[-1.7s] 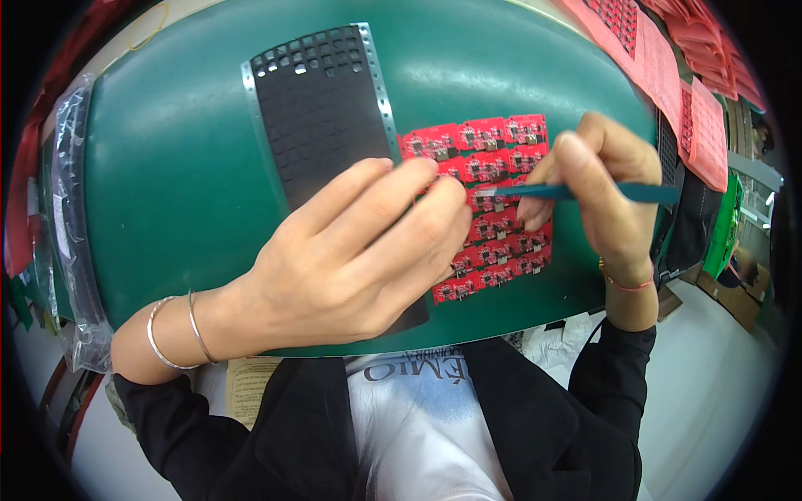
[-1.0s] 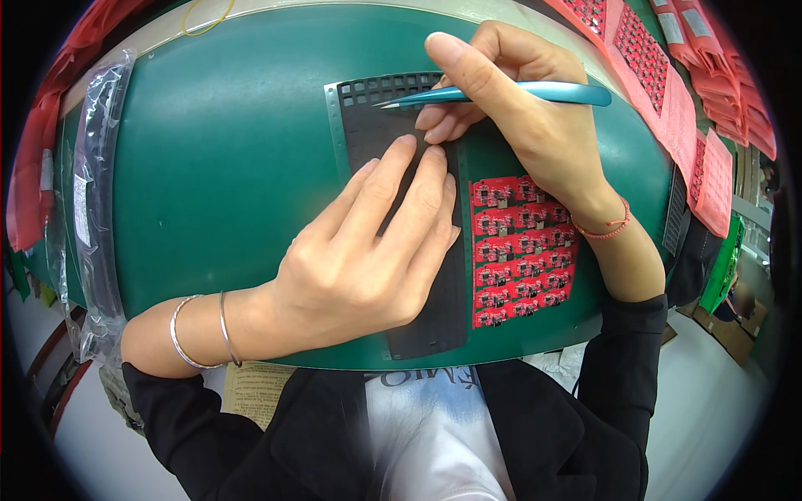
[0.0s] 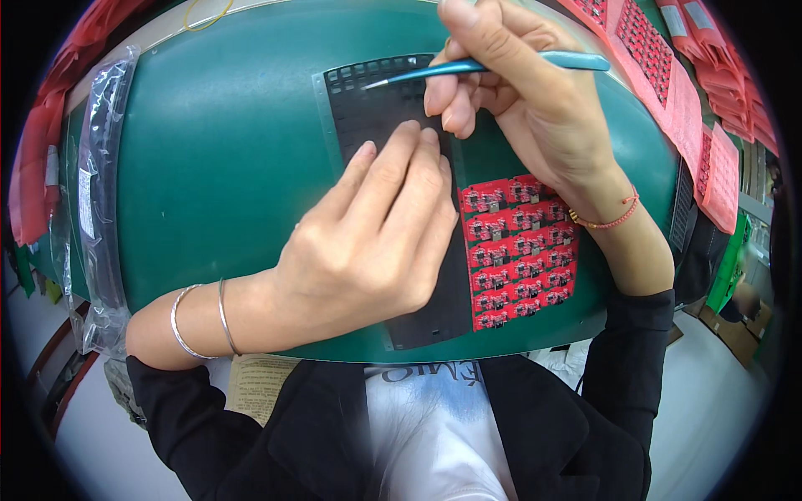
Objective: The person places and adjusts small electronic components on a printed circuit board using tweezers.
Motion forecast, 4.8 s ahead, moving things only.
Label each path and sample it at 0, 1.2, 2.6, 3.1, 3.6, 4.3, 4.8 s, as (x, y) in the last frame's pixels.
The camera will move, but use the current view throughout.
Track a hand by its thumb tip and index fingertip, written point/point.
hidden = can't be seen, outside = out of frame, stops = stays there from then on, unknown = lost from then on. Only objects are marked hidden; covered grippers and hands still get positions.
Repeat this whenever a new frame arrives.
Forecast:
teal tweezers: (489, 64) (612, 249) (511, 86) (508, 85) (599, 124) (639, 253) (637, 252)
black foam pad sheet: (399, 200) (400, 188) (400, 199) (399, 198) (415, 213) (407, 188) (407, 188)
red circuit board panel: (521, 250) (530, 247) (523, 250) (523, 250) (523, 250) (535, 238) (528, 235)
small black foam pad: (358, 89) (543, 249) hidden hidden hidden hidden hidden
small black foam pad: hidden hidden hidden (398, 99) (496, 122) (584, 248) (585, 244)
left hand: (416, 205)/(431, 160) (498, 274)/(512, 235) (404, 186)/(419, 159) (405, 184)/(419, 157) (438, 211)/(460, 176) (525, 292)/(563, 254) (527, 260)/(565, 243)
right hand: (456, 7)/(455, 53) (595, 226)/(600, 240) (459, 36)/(463, 80) (431, 54)/(454, 85) (619, 70)/(593, 106) (636, 230)/(631, 241) (632, 231)/(627, 242)

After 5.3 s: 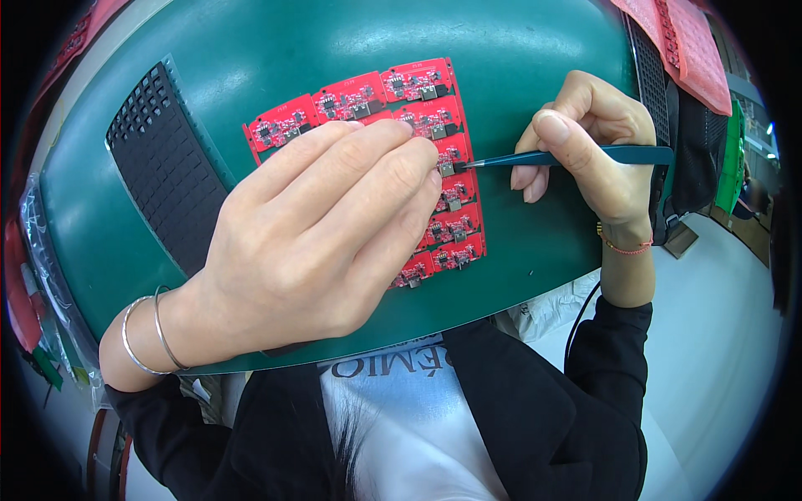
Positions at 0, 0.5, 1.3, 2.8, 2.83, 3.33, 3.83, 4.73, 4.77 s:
teal tweezers: (570, 157) (569, 156) (144, 55) (141, 65) (134, 69) (140, 62) (137, 63) (332, 51) (338, 58)
black foam pad sheet: (183, 200) (183, 200) (202, 210) (234, 196) stops
red circuit board panel: (376, 182) (377, 180) (366, 193) (366, 193) (366, 193) (366, 193) (366, 193) (375, 204) (381, 205)
small black foam pad: hidden hidden hidden hidden hidden hidden (114, 147) (223, 140) (228, 144)
left hand: (391, 215)/(422, 175) (395, 215)/(437, 174) (193, 193)/(172, 164) (205, 203)/(185, 176) (206, 203)/(185, 175) (203, 188)/(180, 185) (205, 188)/(185, 167) (325, 308)/(320, 275) (328, 306)/(323, 272)
right hand: (533, 123)/(548, 143) (528, 122)/(543, 143) (89, 97)/(131, 94) (105, 71)/(135, 79) (99, 68)/(129, 77) (96, 80)/(130, 90) (97, 92)/(124, 94) outside/(335, 29) outside/(342, 32)

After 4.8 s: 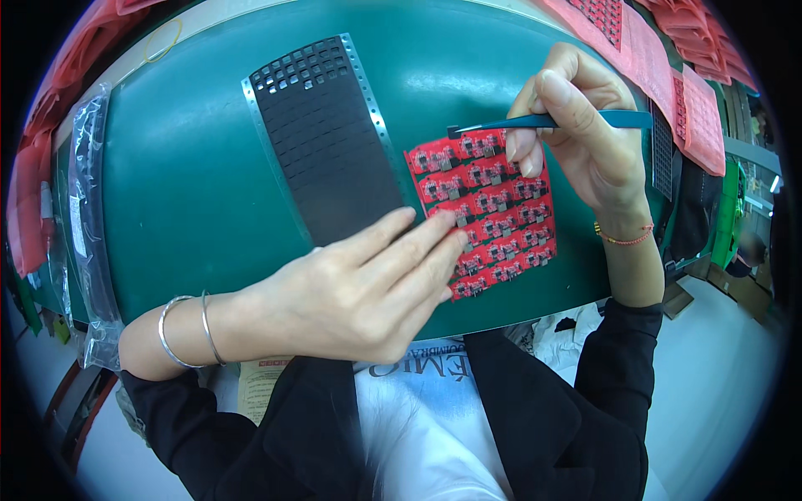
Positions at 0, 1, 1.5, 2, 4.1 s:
teal tweezers: (551, 120) (556, 225) (552, 224) (553, 228) (336, 42)
small black foam pad: (454, 132) (478, 228) (474, 229) (476, 229) hidden
left hand: (431, 286)/(442, 253) (425, 234)/(439, 214) unknown
right hand: (564, 83)/(544, 104) (529, 205)/(536, 210) (524, 205)/(533, 211) (522, 210)/(532, 215) (272, 43)/(303, 62)

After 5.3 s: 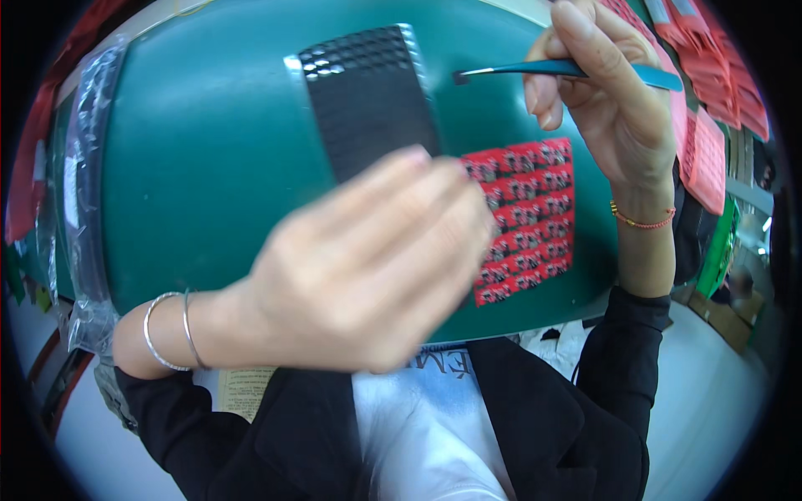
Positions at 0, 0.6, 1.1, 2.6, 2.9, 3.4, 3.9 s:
teal tweezers: (570, 69) (603, 234) (593, 237) (614, 154) (495, 41) (460, 40) (459, 43)
black foam pad sheet: (386, 169) (386, 169) (386, 169) (386, 169) (371, 165) (365, 159) (364, 162)
red circuit board panel: (520, 222) (505, 199) stops
small black foam pad: (460, 78) (536, 228) (524, 229) hidden hidden hidden hidden
left hand: (443, 256)/(468, 218) (475, 253)/(514, 227) (472, 243)/(508, 218) (440, 204)/(485, 172) (403, 156)/(402, 126) stops
right hand: (576, 16)/(552, 52) (595, 211)/(590, 224) (576, 216)/(573, 225) (613, 106)/(589, 137) outside/(445, 42) (406, 12)/(421, 43) (391, 15)/(409, 42)

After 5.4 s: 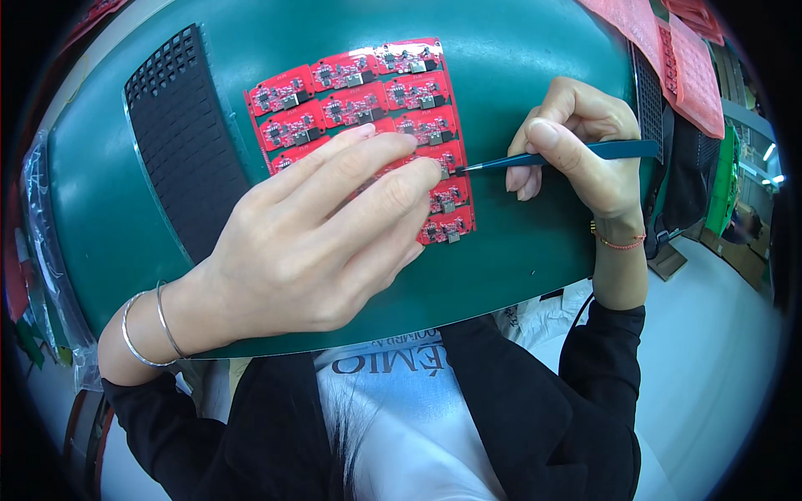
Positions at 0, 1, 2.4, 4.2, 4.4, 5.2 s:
teal tweezers: (561, 154) (557, 158) outside outside outside (399, 85)
red circuit board panel: (370, 153) (370, 152) (353, 161) stops
small black foam pad: hidden hidden hidden (197, 74) (200, 72) (284, 152)
left hand: (393, 239)/(419, 197) (392, 237)/(418, 193) (227, 150)/(211, 131) (225, 153)/(216, 126) (225, 152)/(215, 125) (237, 177)/(234, 151)
right hand: (528, 128)/(536, 148) (516, 129)/(533, 149) outside/(235, 23) (217, 8)/(246, 26) (219, 6)/(247, 26) (364, 9)/(392, 67)

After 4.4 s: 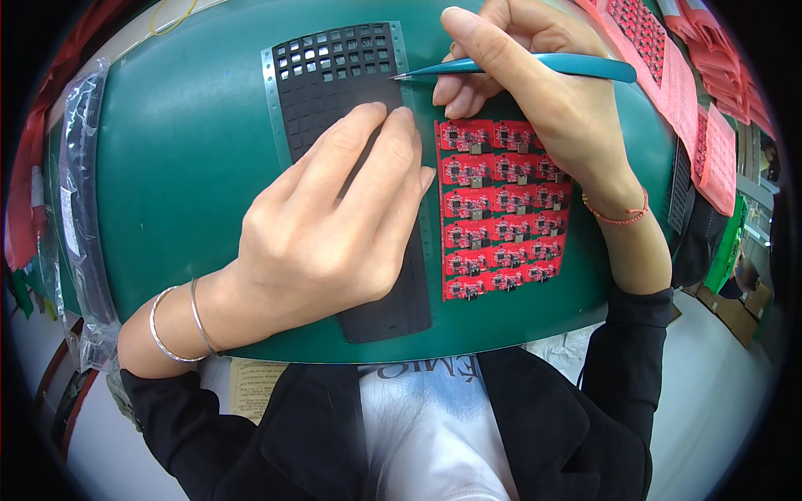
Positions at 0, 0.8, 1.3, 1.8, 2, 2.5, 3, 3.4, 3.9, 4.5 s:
teal tweezers: (516, 64) (598, 196) (603, 235) (580, 246) (579, 247) (577, 244) (576, 246) (579, 248) (555, 106) (427, 33)
black foam pad sheet: (357, 182) (374, 191) (374, 191) (374, 191) (374, 191) (374, 191) (374, 191) (374, 191) (374, 191) (348, 179)
red circuit board panel: (506, 210) (506, 210) (511, 182) (510, 179) stops
small black foam pad: (393, 78) (496, 203) (516, 222) (496, 240) (494, 240) (493, 237) (493, 238) (493, 235) hidden hidden
left hand: (389, 167)/(400, 140) (410, 199)/(437, 180) (437, 260)/(469, 246) stops
right hand: (445, 26)/(459, 60) (607, 147)/(589, 176) (593, 209)/(582, 216) (558, 221)/(558, 226) (554, 223)/(556, 226) (560, 209)/(562, 228) (549, 220)/(555, 228) (546, 223)/(551, 228) (528, 41)/(517, 83) (343, 7)/(367, 43)

